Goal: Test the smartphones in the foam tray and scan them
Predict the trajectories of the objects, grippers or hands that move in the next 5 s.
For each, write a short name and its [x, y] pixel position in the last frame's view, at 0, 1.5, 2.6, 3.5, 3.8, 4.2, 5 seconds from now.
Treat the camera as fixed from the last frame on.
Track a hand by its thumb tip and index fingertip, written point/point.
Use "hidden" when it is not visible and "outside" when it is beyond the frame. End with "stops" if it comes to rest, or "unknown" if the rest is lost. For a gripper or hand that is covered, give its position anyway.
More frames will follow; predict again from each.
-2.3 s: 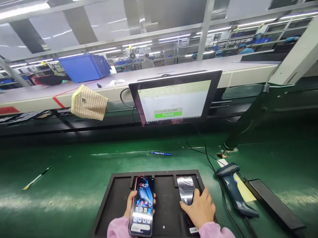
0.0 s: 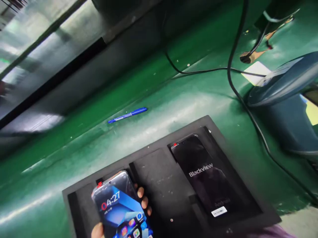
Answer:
black smartphone with blue wallpaper (04:27 clock): [122, 212] outside outside stops
left hand: [95, 224]/[121, 183] outside [97, 210]/[131, 191] [85, 223]/[131, 189] [82, 228]/[127, 195] [71, 213]/[105, 203] outside/[10, 225]

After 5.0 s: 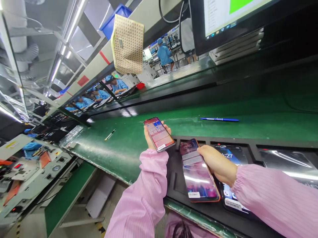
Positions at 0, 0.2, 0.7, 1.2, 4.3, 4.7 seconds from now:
orange-edged smartphone: [198, 171] [190, 173] [189, 170] stops
black smartphone with blue wallpaper (15:27 clock): [159, 134] [165, 133] [181, 136] [187, 140] [173, 127] [173, 126]
left hand: [146, 126]/[161, 121] [148, 126]/[167, 123] [161, 127]/[186, 126] [168, 131]/[190, 129] [177, 135]/[180, 124] [170, 137]/[178, 123]
right hand: [191, 149]/[198, 152] [189, 159]/[189, 158] [188, 147]/[195, 128] [191, 142]/[190, 136] unknown

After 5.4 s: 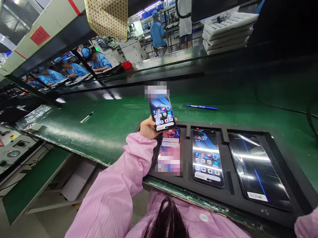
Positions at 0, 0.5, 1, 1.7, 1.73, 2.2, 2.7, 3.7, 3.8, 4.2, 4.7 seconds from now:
black smartphone with blue wallpaper (15:27 clock): [161, 111] [160, 110] [160, 109] [140, 149] [140, 148] [150, 145] stops
black foam tray: [196, 160] [196, 160] [196, 160] [196, 160] [196, 160] [196, 160] [196, 158] [197, 153] [197, 152] [201, 152] [207, 157]
left hand: [156, 124]/[167, 109] [155, 113]/[166, 110] [150, 109]/[167, 107] [136, 154]/[142, 149] [138, 153]/[143, 148] [133, 144]/[130, 132] [137, 148]/[131, 133] [134, 155]/[129, 142] [136, 156]/[132, 141] [143, 118]/[145, 113] [145, 118]/[151, 118]

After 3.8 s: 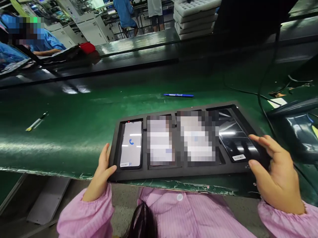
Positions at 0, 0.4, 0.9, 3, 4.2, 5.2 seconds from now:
black foam tray: [179, 140] [182, 140] [187, 143] [181, 141] stops
left hand: [114, 160]/[107, 144] [117, 114]/[119, 108] [120, 114]/[127, 112] [118, 115]/[124, 113] stops
right hand: [246, 158]/[250, 137] [187, 174]/[177, 169] [145, 184]/[139, 175] unknown

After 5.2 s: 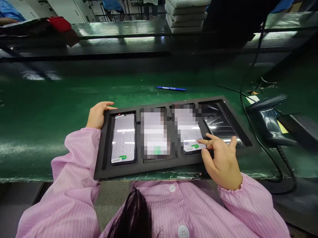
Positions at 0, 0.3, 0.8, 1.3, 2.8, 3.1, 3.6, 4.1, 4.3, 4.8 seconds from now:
left hand: [106, 107]/[114, 105] [107, 106]/[114, 105] [107, 107]/[115, 105] [107, 107]/[114, 105] [108, 106]/[115, 106] [108, 106]/[115, 106] [107, 106]/[115, 107] [113, 109]/[119, 110] stops
right hand: [206, 150]/[207, 153] [179, 158]/[173, 153] [197, 154]/[188, 151] [180, 155]/[173, 147] [160, 152]/[158, 150] [160, 150]/[159, 151] [152, 160]/[149, 156] [125, 177]/[122, 165] [128, 169]/[130, 161] [132, 162]/[135, 161]

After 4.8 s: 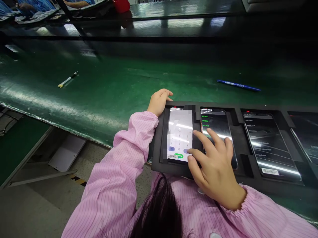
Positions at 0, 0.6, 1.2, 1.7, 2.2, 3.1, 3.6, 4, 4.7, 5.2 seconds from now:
black foam tray: [243, 144] [243, 144] [243, 143] [244, 144] [242, 144] [242, 140] [241, 145] [241, 145] [239, 145] [232, 145]
right hand: [190, 156]/[186, 155] [188, 157]/[186, 156] [178, 161]/[179, 154] [214, 203]/[199, 198] [252, 206]/[237, 209] [223, 167]/[215, 170] [256, 176]/[252, 174] [246, 160]/[240, 158] [311, 163]/outside [291, 174]/[291, 170]

